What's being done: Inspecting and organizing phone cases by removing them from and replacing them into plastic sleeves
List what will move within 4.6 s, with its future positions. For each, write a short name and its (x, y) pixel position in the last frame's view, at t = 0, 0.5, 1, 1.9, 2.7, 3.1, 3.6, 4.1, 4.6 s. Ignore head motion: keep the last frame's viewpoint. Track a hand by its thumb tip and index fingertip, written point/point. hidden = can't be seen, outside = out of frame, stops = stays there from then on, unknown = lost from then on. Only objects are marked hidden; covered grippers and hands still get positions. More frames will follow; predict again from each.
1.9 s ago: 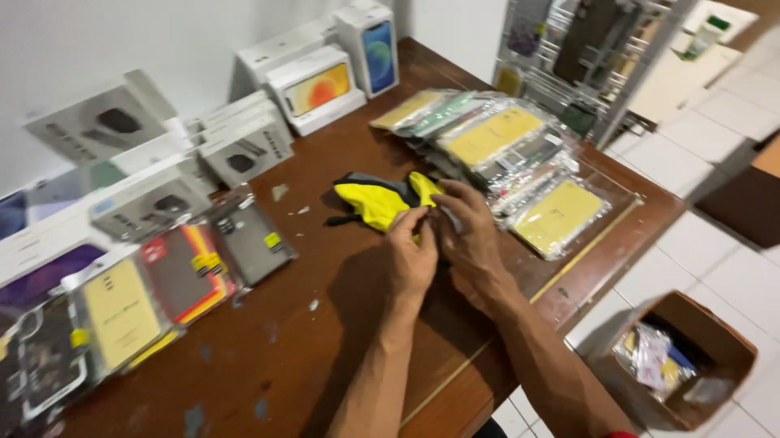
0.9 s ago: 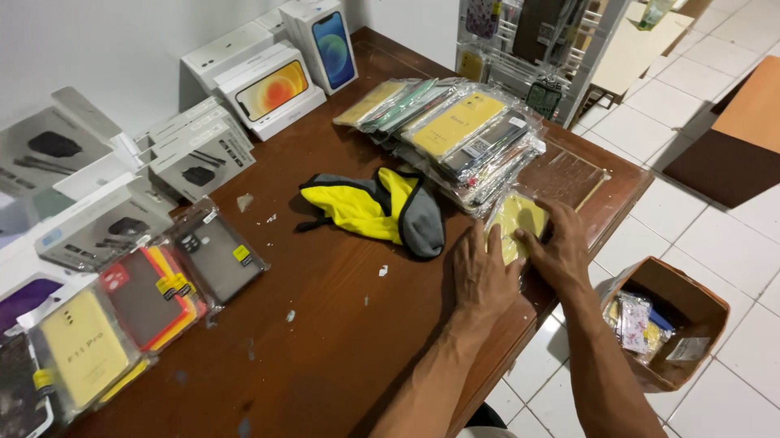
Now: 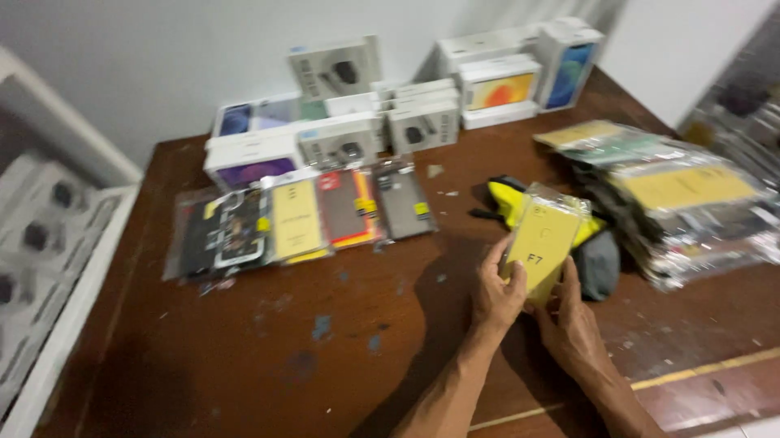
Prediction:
clear phone case with yellow F7 card: (541, 249) (388, 222) (382, 219) (362, 218) (379, 228) (383, 229) (370, 227) stops
clear plastic sleeve: (544, 243) (388, 215) (381, 211) (359, 214) (377, 222) (382, 224) (368, 222) stops
white foam insert sheet: hidden hidden hidden (364, 219) (381, 228) (384, 228) (372, 227) stops
left hand: (516, 264)/(515, 235) (378, 258)/(358, 214) (373, 246)/(364, 222) (355, 228)/(376, 235) (371, 239)/(383, 239) (379, 249)/(384, 246) (357, 239)/(367, 230) stops
right hand: (532, 308)/(567, 257) (408, 264)/(415, 205) (402, 248)/(401, 237) (386, 258)/(387, 240) (396, 254)/(402, 235) (404, 249)/(410, 237) (401, 252)/(404, 236) (400, 253)/(407, 251) (400, 260)/(395, 245)

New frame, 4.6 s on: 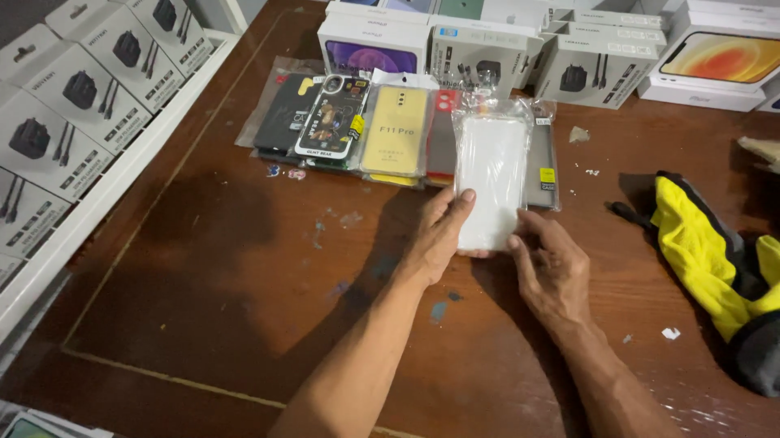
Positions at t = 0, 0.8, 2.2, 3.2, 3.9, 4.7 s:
clear phone case with yellow F7 card: (491, 183) (466, 172) (481, 186) (468, 214) (444, 256) (449, 316)
clear plastic sleeve: (491, 174) (467, 173) (480, 183) (455, 166) (303, 122) (476, 182)
white foam insert sheet: (491, 183) (466, 172) (481, 186) (468, 214) (444, 256) (449, 316)
left hand: (474, 189)/(483, 186) (441, 179)/(454, 181) (461, 183)/(479, 194) (431, 174)/(454, 184) (297, 151)/(326, 133) (443, 175)/(463, 180)
right hand: (513, 238)/(517, 216) (483, 259)/(484, 261) (498, 249)/(499, 254) (497, 250)/(513, 243) (469, 283)/(472, 283) (495, 308)/(488, 290)

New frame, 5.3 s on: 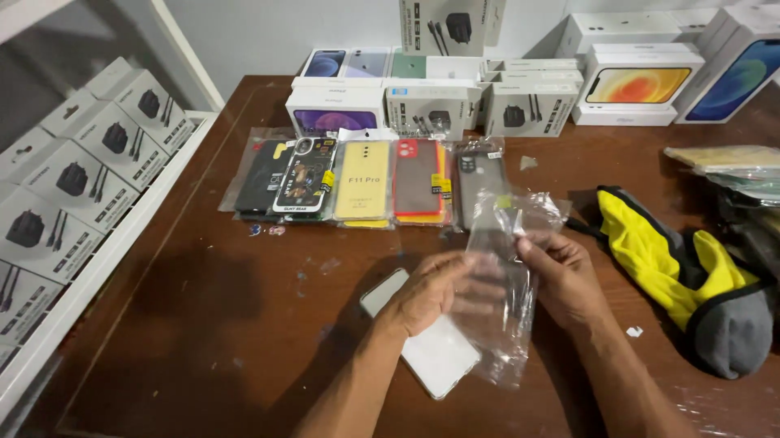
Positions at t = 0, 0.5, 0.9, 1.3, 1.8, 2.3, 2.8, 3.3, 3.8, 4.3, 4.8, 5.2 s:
clear phone case with yellow F7 card: (424, 337) (424, 337) (424, 337) (424, 337) (424, 337) (424, 337) (424, 332) (450, 327) (508, 244) (497, 239) (492, 243) (486, 246)
clear plastic sleeve: (506, 286) (505, 302) (511, 294) (478, 232) (501, 211) (449, 199) (383, 193) (374, 203) (414, 254) (431, 278) (382, 284) (382, 284)
white foam insert sheet: (424, 337) (424, 337) (424, 337) (424, 337) (424, 337) (424, 337) (423, 332) (448, 328) (510, 247) (504, 243) (498, 249) (490, 250)
left hand: (477, 255)/(496, 259) (481, 263)/(480, 253) (491, 309)/(496, 278) (472, 257)/(467, 238) (478, 274)/(473, 237) (455, 238)/(451, 232) (402, 211)/(398, 209) (366, 219)/(362, 199) (381, 277)/(378, 240) (415, 218)/(411, 208) (477, 259)/(474, 238) (471, 258)/(469, 237)
right hand: (520, 248)/(519, 241) (528, 234)/(523, 238) (556, 223)/(550, 237) (479, 272)/(495, 233) (506, 245)/(532, 213) (476, 273)/(496, 233) (435, 313)/(449, 292) (464, 336)/(454, 293) (523, 255)/(527, 243) (516, 256)/(519, 239) (512, 254)/(523, 230) (503, 257)/(506, 238)

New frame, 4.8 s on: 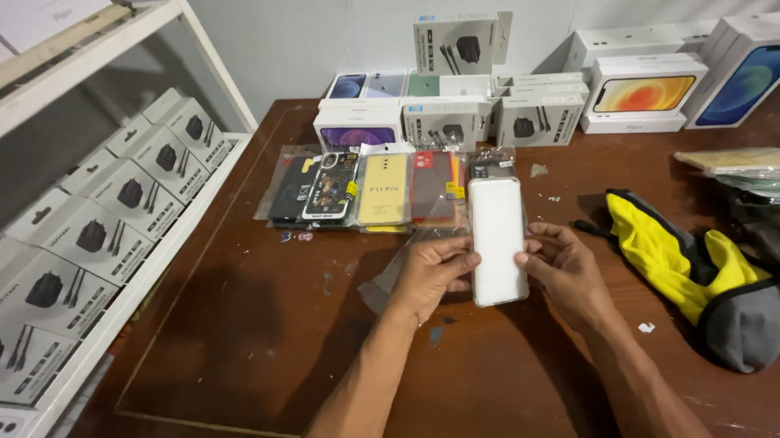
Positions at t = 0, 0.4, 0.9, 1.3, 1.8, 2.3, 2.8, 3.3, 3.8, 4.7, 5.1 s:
clear phone case with yellow F7 card: (498, 241) (493, 244) (488, 241) (444, 218) (463, 223) (488, 278) (487, 282) (451, 245) (448, 244) (473, 279) (469, 270)
white foam insert sheet: (498, 241) (490, 241) (484, 232) (528, 204) (510, 331) (510, 331) (510, 331) (510, 331) (503, 305) (428, 257) (409, 265)
left hand: (484, 256)/(481, 238) (479, 255)/(477, 237) (476, 255)/(472, 239) (436, 236)/(432, 222) (453, 239)/(449, 223) (478, 242)/(479, 245) (480, 241)/(479, 249) (456, 224)/(456, 240) (446, 232)/(452, 219) (442, 232)/(495, 233) (438, 229)/(496, 238)
right hand: (520, 253)/(530, 231) (511, 256)/(514, 239) (480, 286)/(506, 231) (556, 235)/(562, 203) (505, 259)/(520, 284) (487, 270)/(491, 276) (489, 265)/(492, 260) (506, 266)/(523, 259) (534, 280)/(536, 283) (533, 249)/(544, 211) (519, 261)/(525, 223)

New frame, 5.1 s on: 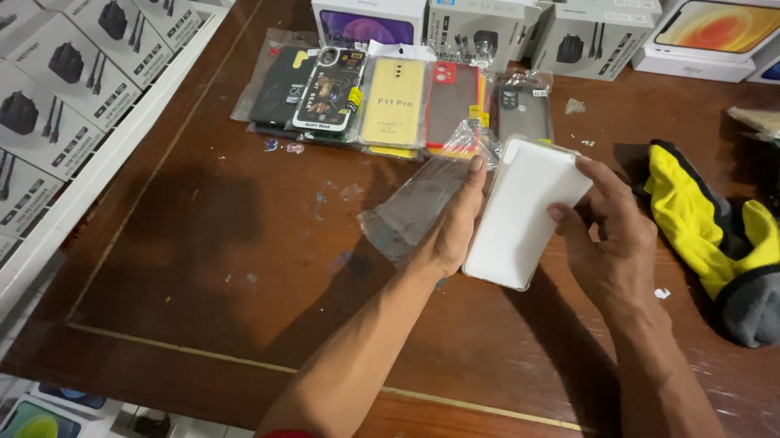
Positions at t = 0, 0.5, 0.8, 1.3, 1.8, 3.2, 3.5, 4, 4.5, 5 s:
clear phone case with yellow F7 card: (516, 215) (527, 222) (542, 230) (531, 216) (584, 180) (528, 229) (526, 216) (507, 227) (517, 212) (509, 195)
clear plastic sleeve: (425, 201) (425, 201) (425, 201) (425, 201) (462, 204) (400, 84) (416, 90) (438, 109) (507, 113) (504, 113)
white foam insert sheet: (525, 211) (592, 225) (669, 243) (595, 231) (629, 190) (535, 256) (540, 236) (534, 240) (594, 221) (561, 198)
left hand: (478, 159)/(540, 179) (535, 191)/(532, 209) (556, 206)/(549, 221) (516, 186)/(506, 214) (458, 166)/(449, 153) (425, 126)/(415, 109) (439, 132)/(435, 131) (439, 137)/(441, 140) (510, 197)/(498, 130) (499, 184)/(491, 151)
right hand: (560, 209)/(582, 165) (560, 202)/(583, 156) (582, 186)/(566, 188) (555, 206)/(547, 212) (590, 200)/(589, 183) (552, 232)/(546, 196) (547, 223)/(542, 183) (530, 228)/(530, 202) (539, 218)/(545, 190) (554, 201)/(555, 194)

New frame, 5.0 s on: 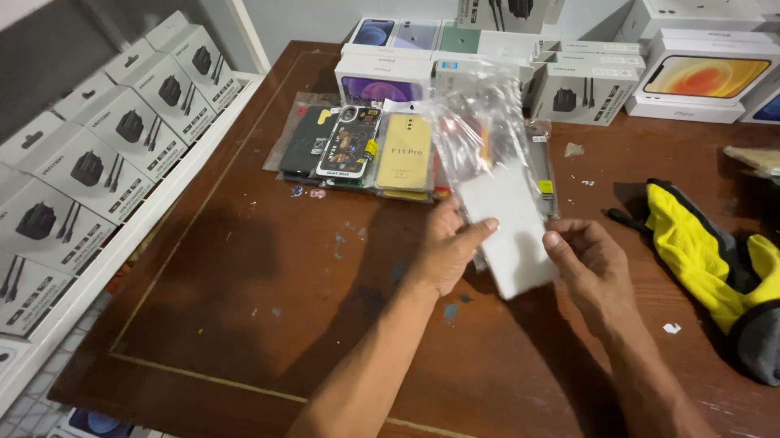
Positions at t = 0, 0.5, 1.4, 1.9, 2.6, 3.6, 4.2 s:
clear phone case with yellow F7 card: (508, 232) (486, 212) (493, 194) (490, 190) (496, 193) (507, 183) (527, 187)
clear plastic sleeve: (487, 164) (471, 154) (491, 190) (490, 183) (496, 184) (509, 190) (530, 191)
white foam insert sheet: (508, 232) (486, 212) (493, 194) (490, 190) (496, 193) (507, 183) (527, 187)
left hand: (497, 223)/(489, 193) (482, 213)/(474, 183) (508, 219)/(502, 207) (505, 215)/(499, 205) (502, 212)/(503, 202) (513, 253)/(492, 186) (520, 263)/(518, 213)
right hand: (550, 237)/(551, 231) (533, 269)/(529, 242) (516, 253)/(545, 229) (543, 241)/(545, 236) (539, 247)/(546, 224) (552, 230)/(556, 230) (541, 247)/(555, 225)

